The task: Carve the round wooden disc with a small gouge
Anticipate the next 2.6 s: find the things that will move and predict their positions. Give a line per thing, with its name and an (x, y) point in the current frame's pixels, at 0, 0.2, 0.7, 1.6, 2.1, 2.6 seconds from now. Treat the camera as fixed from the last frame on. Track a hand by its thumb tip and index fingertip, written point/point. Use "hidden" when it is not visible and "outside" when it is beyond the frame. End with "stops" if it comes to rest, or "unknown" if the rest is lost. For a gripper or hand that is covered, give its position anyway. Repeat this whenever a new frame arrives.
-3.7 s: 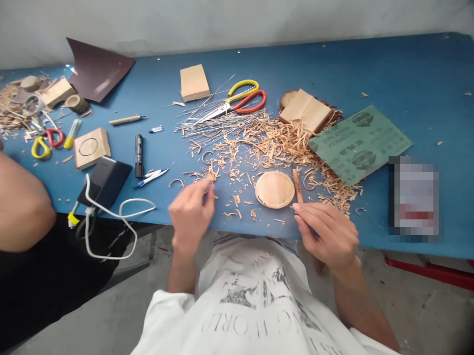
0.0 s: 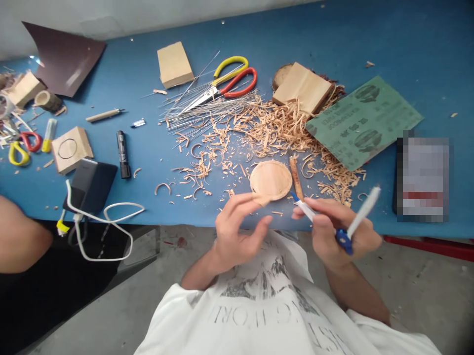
blue and white drawing compass: (340, 234) (321, 198) (292, 185) (289, 186) (288, 184) hidden
left hand: (272, 218)/(271, 196) (279, 218)/(283, 202) (287, 231)/(279, 207) (278, 232)/(277, 217) (278, 232)/(278, 217) (273, 221)/(274, 205)
right hand: (308, 210)/(298, 198) (290, 191)/(292, 190) (275, 188)/(278, 188) (273, 188)/(277, 194) (274, 187)/(276, 192) unknown

